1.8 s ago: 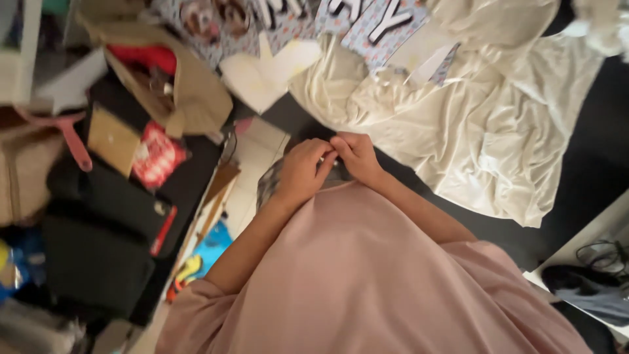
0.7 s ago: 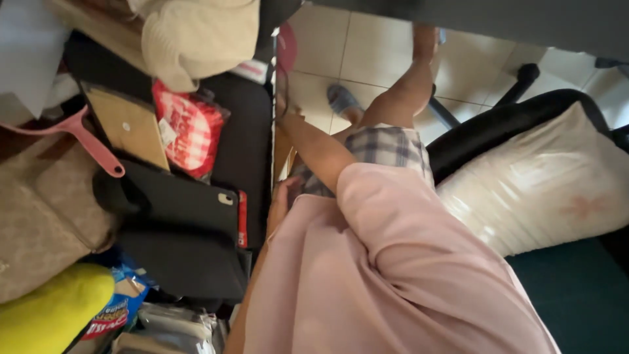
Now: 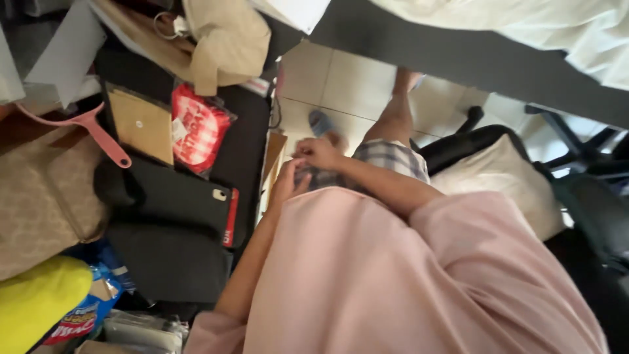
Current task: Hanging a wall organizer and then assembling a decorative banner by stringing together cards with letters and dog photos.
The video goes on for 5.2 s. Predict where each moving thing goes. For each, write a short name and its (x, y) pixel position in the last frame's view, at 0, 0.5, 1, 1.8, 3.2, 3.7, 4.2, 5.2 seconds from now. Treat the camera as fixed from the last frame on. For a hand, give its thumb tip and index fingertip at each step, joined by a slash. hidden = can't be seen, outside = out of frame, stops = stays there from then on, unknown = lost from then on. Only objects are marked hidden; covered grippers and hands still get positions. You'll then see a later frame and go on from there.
left hand: (309, 174)/(302, 156) (413, 80)/(417, 69) (339, 118)/(341, 115) (286, 156)/(287, 147) (298, 159)/(290, 152) (296, 160)/(286, 155) (295, 161)/(284, 155) (299, 158)/(293, 157)
right hand: (294, 158)/(299, 154) (421, 81)/(420, 77) (425, 55)/(427, 59) (416, 55)/(422, 64) (375, 106)/(375, 103) (369, 87)/(366, 83) (267, 140)/(269, 136) (292, 138)/(292, 138)

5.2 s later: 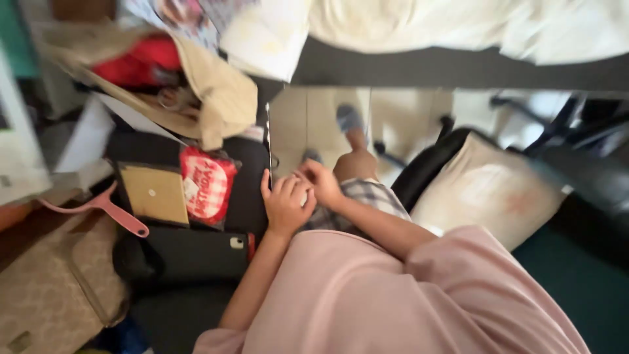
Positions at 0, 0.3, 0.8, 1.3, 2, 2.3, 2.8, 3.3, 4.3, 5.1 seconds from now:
MAKI letter banner with dog photos: (201, 15) (201, 15) outside outside outside outside outside outside stops
left hand: (312, 185)/(307, 185) (342, 92)/(333, 69) outside outside outside outside outside outside outside outside
right hand: (300, 174)/(299, 174) (403, 79)/(399, 85) outside outside outside outside outside outside outside outside

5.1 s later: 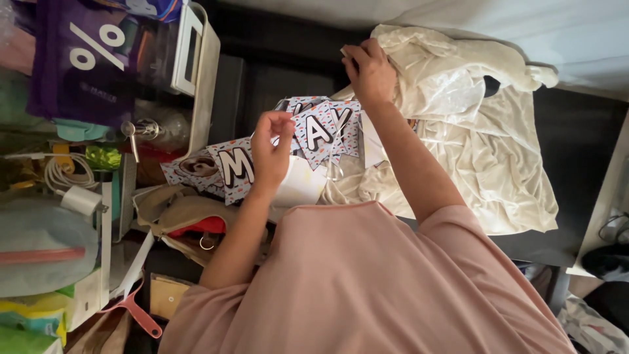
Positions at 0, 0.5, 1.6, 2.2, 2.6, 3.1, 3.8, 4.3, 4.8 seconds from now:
MAKI letter banner with dog photos: (280, 118) (287, 116) (306, 131) (318, 97) stops
banner with A, Y and dog photo cards: (327, 130) (325, 134) (344, 147) (366, 160) (355, 200) (334, 177) (355, 161) (360, 168) (375, 162)
cream cloth garment: (457, 133) (457, 133) (467, 136) (487, 137) (486, 138) (474, 133) (476, 132) (476, 130) (474, 136)
left hand: (290, 123)/(287, 117) (309, 142)/(304, 113) (333, 140)/(322, 134) (382, 141)/(375, 135) (381, 185)/(385, 169) (358, 150)/(355, 146) (381, 100)/(402, 79) (393, 133)/(385, 131) (384, 120)/(377, 118)
right hand: (345, 60)/(346, 47) (337, 84)/(336, 62) (409, 96)/(427, 73) (482, 75)/(502, 54) (444, 96)/(457, 75) (439, 119)/(440, 90) (407, 109)/(400, 90) (415, 119)/(412, 114) (469, 158)/(469, 151)

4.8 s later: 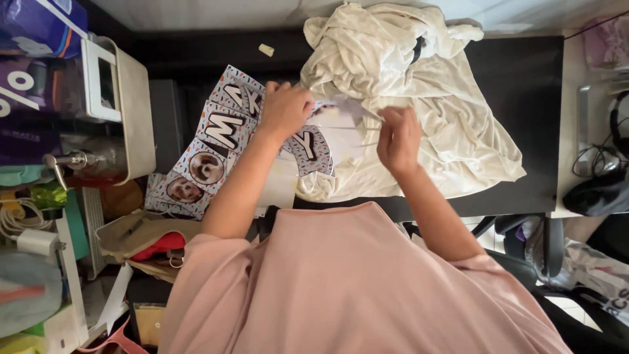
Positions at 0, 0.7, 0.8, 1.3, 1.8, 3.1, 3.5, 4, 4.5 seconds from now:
MAKI letter banner with dog photos: (246, 101) (246, 101) (246, 101) (246, 101) (240, 96) (229, 101) (228, 101) (221, 109) (224, 119)
banner with A, Y and dog photo cards: (308, 146) (296, 189) (286, 193) (277, 199) (274, 186) stops
left hand: (313, 106)/(307, 106) (295, 156)/(303, 147) (287, 163)/(288, 155) (283, 178)/(290, 159) (288, 123)/(291, 104) (267, 104)/(259, 106) (261, 106)/(255, 108) (245, 112)/(240, 111) (253, 117)/(246, 116)
right hand: (387, 120)/(380, 112) (370, 184)/(370, 182) (376, 173)/(376, 171) (366, 160)/(368, 143) (302, 130)/(325, 98) (290, 131)/(317, 108) (295, 139)/(299, 136) (357, 125)/(352, 127) (410, 130)/(405, 139)

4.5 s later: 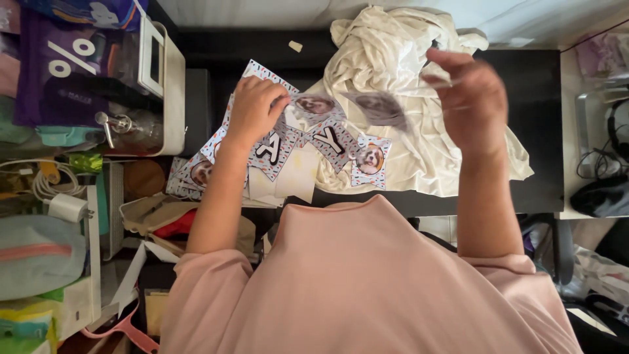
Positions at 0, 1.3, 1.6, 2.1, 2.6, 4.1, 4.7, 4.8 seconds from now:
MAKI letter banner with dog photos: (270, 90) (280, 83) (287, 84) (358, 58) (447, 66) (415, 80) (380, 105) (381, 109)
left hand: (288, 100)/(282, 99) (204, 147)/(200, 143) (199, 129)/(192, 131) (255, 54)/(242, 51) outside (336, 54)/(334, 48) (295, 65)/(295, 63) (325, 66)/(326, 59)
right hand: (449, 86)/(443, 97) (344, 48)/(346, 45) (365, 37)/(361, 34) (540, 28)/(536, 21) outside (560, 52)/(562, 48) (538, 137)/(530, 132) (534, 136)/(524, 133)

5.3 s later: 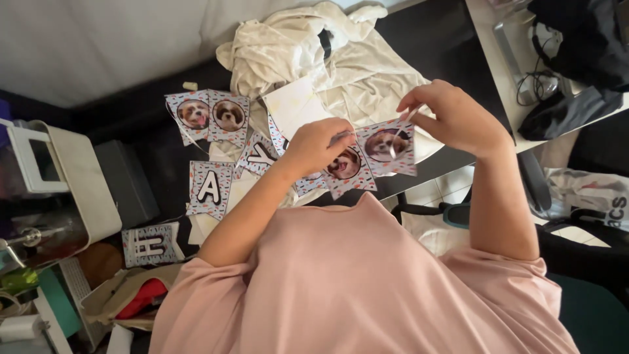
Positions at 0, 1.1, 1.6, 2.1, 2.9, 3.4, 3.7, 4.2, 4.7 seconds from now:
left hand: (354, 140)/(350, 135) (348, 155)/(344, 147) (351, 158)/(341, 152) (344, 147)/(341, 144) (339, 164)/(337, 159) (315, 177)/(311, 169) (314, 171)/(314, 167) (351, 164)/(351, 158) (343, 163)/(343, 159)
right hand: (411, 119)/(403, 111) (415, 135)/(407, 125) (416, 141)/(411, 137) (402, 150)/(398, 140) (359, 162)/(359, 155) (366, 172)/(359, 167) (369, 170)/(363, 165) (361, 165)/(361, 155) (368, 175)/(364, 171)

